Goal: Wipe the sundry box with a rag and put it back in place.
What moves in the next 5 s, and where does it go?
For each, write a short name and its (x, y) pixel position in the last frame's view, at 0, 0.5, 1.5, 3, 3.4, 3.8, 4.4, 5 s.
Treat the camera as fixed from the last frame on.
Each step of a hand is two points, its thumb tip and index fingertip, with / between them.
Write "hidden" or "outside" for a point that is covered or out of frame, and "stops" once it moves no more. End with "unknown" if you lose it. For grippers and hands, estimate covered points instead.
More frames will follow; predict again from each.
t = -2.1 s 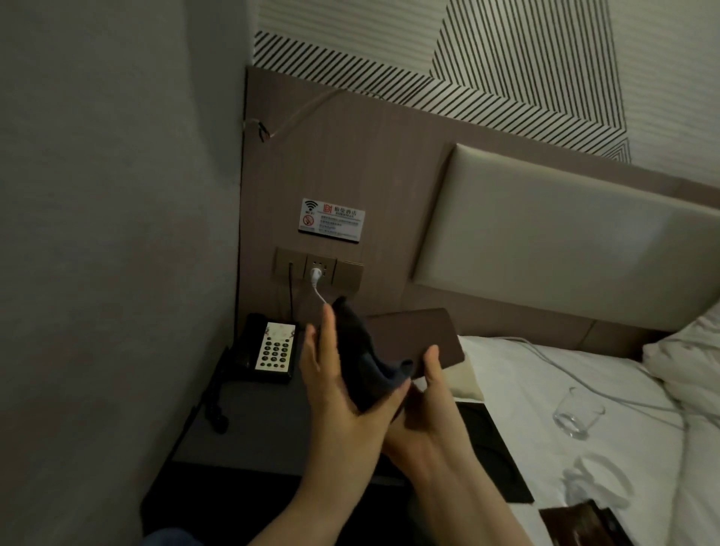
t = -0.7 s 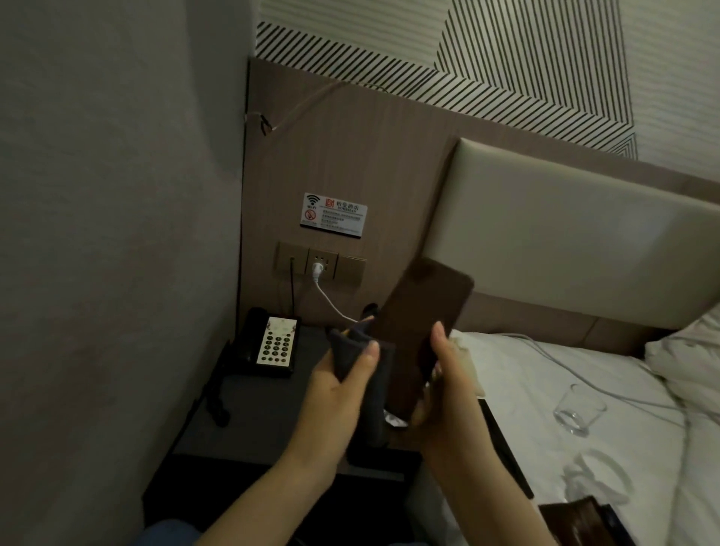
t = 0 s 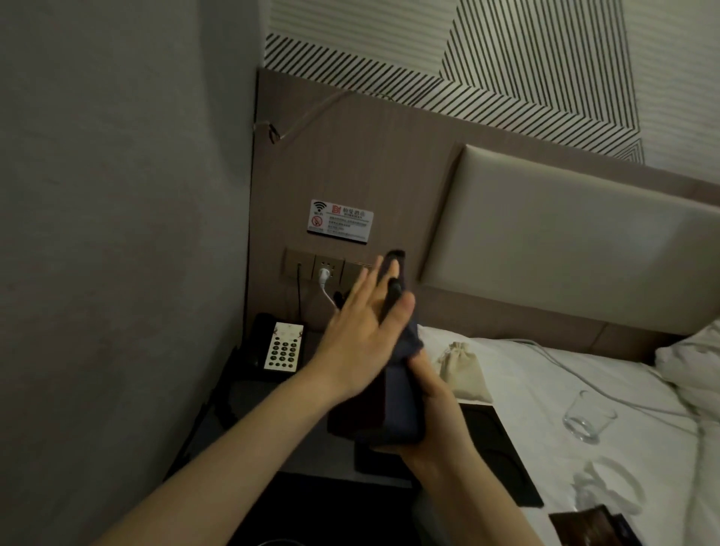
dark grey rag: (396, 377) (381, 398) (347, 396) outside outside outside outside outside
dark brown sundry box: (366, 405) (355, 441) (387, 353) outside outside outside outside outside
brown sachet: (583, 528) (583, 528) (583, 528) (580, 529) (577, 495) (505, 542) stops
dark blue sachet: (627, 530) (627, 530) (627, 530) (627, 530) (627, 530) (627, 530) (609, 545) outside
left hand: (412, 286)/(399, 252) (385, 322)/(382, 298) (326, 321)/(356, 334) (500, 545)/outside (481, 521)/outside (488, 534)/outside (485, 533)/outside outside
right hand: (397, 349)/(378, 337) (390, 383)/(389, 357) (370, 409)/(412, 314) (591, 534)/(586, 501) (568, 478)/(575, 466) (501, 526)/(505, 519) (626, 543)/(633, 521) outside/(596, 544)

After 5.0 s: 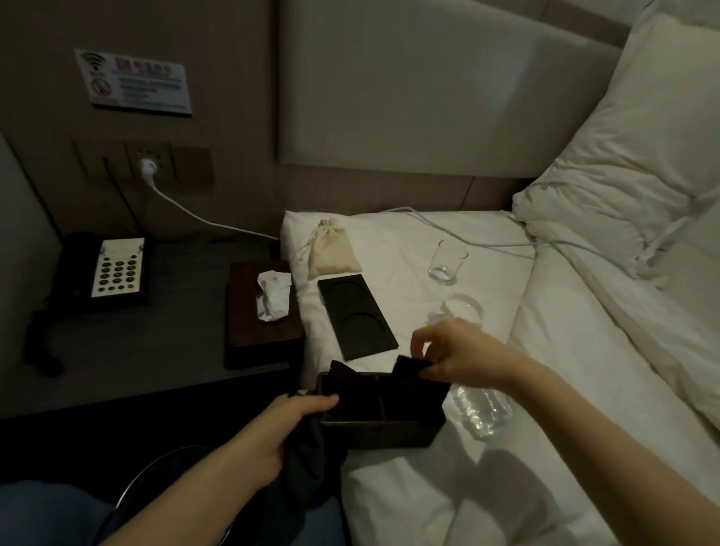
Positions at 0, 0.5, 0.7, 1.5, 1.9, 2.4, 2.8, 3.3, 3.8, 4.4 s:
dark grey rag: (302, 462) (247, 425) (191, 394) (182, 275) (183, 273) (217, 292) (256, 316) (207, 308) (142, 279) (140, 277)
dark brown sundry box: (380, 412) (317, 374) (255, 343) (228, 245) (218, 242) (231, 242) stops
dark blue sachet: (416, 377) hidden hidden hidden hidden (251, 232) stops
beige drawstring pouch: (332, 250) (332, 250) (332, 250) (332, 250) (332, 250) (332, 250) (327, 246) (327, 244) (188, 232) (159, 243)
left hand: (339, 402)/(344, 407) (278, 379)/(279, 376) (225, 349)/(229, 351) (170, 243)/(168, 251) (173, 244)/(172, 251) (208, 260)/(217, 270) (244, 288)/(256, 293) (194, 274)/(207, 287) (123, 253)/(136, 261) (120, 250)/(133, 256)
right hand: (420, 374)/(417, 365) (328, 400)/(305, 320) (266, 365)/(240, 293) (240, 246)/(229, 227) (230, 252)/(217, 213) (277, 278)/(275, 236) (316, 254)/(341, 234) (310, 252)/(338, 234) (175, 229)/(188, 224) (151, 251)/(176, 249)

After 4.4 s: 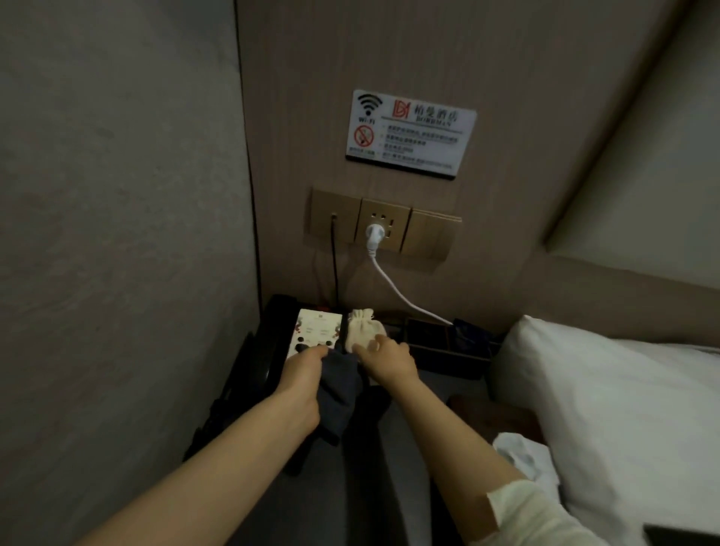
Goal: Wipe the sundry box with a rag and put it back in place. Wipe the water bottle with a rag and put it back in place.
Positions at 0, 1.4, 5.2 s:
dark grey rag: (340, 392) outside hidden
beige drawstring pouch: (363, 334) (370, 352) (370, 352)
left hand: (327, 349)/(337, 356) outside unknown
right hand: (354, 345)/(375, 340) outside unknown

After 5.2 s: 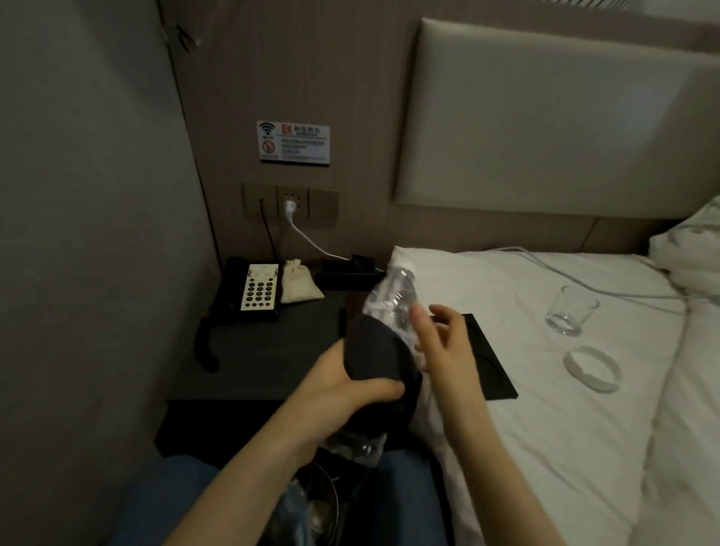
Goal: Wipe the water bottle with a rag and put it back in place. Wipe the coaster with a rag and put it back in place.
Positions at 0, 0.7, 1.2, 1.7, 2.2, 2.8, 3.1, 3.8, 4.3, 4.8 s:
dark grey rag: (380, 366) (297, 377) (266, 365) (265, 294) (283, 281) (317, 296) (338, 326) (301, 264) (251, 360) (227, 299)
clear plastic water bottle: (385, 332) (354, 320) (314, 264) (369, 251) (363, 263) stops
black rectangular coaster: (486, 360) (486, 360) (486, 360) (486, 360) (486, 360) (486, 360) (471, 359) (371, 393) (270, 453) (292, 417)
left hand: (404, 390)/(397, 343) (279, 348)/(317, 347) (258, 338)/(266, 341) (269, 276)/(272, 277) (290, 268)/(290, 267) (323, 280)/(324, 281) (344, 309)/(345, 312) (305, 274)/(303, 235) (230, 345)/(232, 333) (217, 296)/(200, 296)
right hand: (409, 302)/(422, 299) (345, 290)/(399, 265) (303, 258)/(326, 223) (359, 240)/(381, 232) (358, 244)/(373, 244) (467, 321)/(490, 319) (462, 348)/(491, 346) (371, 364)/(365, 354) (284, 417)/(278, 400) (302, 391)/(298, 381)

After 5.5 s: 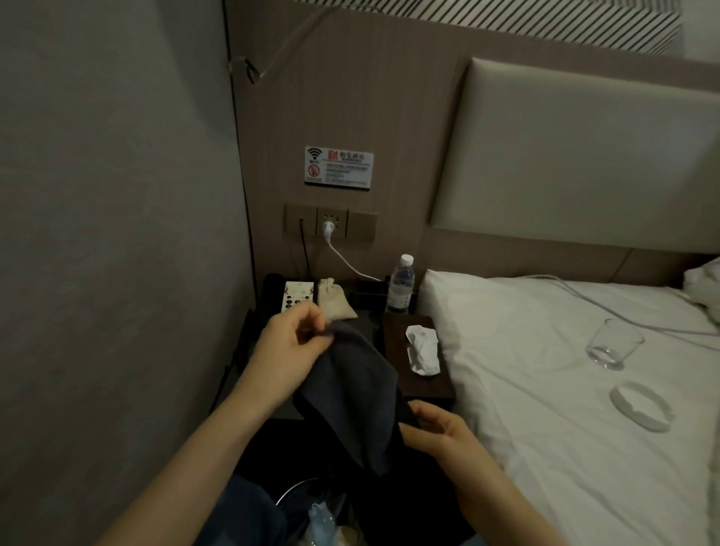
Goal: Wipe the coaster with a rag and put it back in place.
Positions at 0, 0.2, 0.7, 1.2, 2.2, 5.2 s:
dark grey rag: (351, 394) (354, 400) (365, 369) (360, 390) (369, 375) hidden
black rectangular coaster: (411, 478) (401, 480) (399, 482) (413, 462) (384, 476) hidden
left hand: (329, 340)/(326, 337) (347, 339)/(361, 341) (360, 282)/(375, 265) (353, 363)/(358, 363) (389, 410)/(393, 369) unknown
right hand: (388, 434)/(379, 420) (383, 436)/(379, 422) (387, 424)/(374, 399) (401, 411)/(394, 393) (395, 400)/(362, 404) unknown

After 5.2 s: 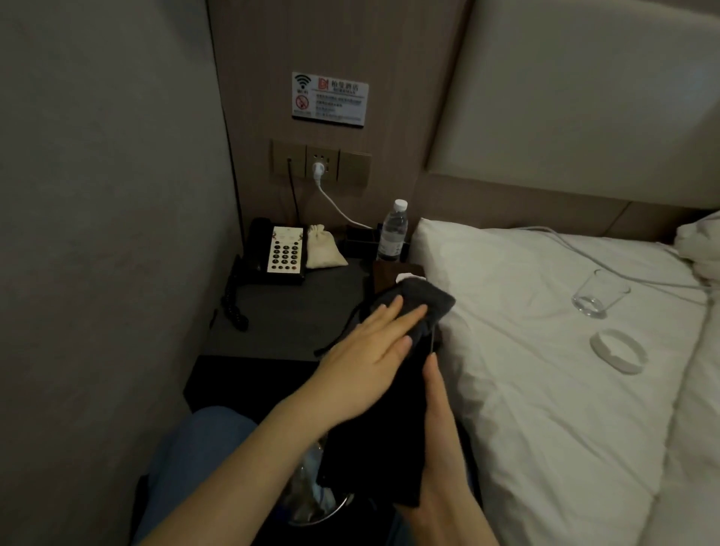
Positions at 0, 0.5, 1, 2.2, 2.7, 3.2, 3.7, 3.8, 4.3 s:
dark grey rag: hidden hidden hidden (294, 367) (385, 336) (387, 341) (389, 349) (389, 352) (294, 332)
black rectangular coaster: hidden hidden hidden (381, 350) (377, 362) (328, 352) (350, 344) (337, 341) (378, 336)

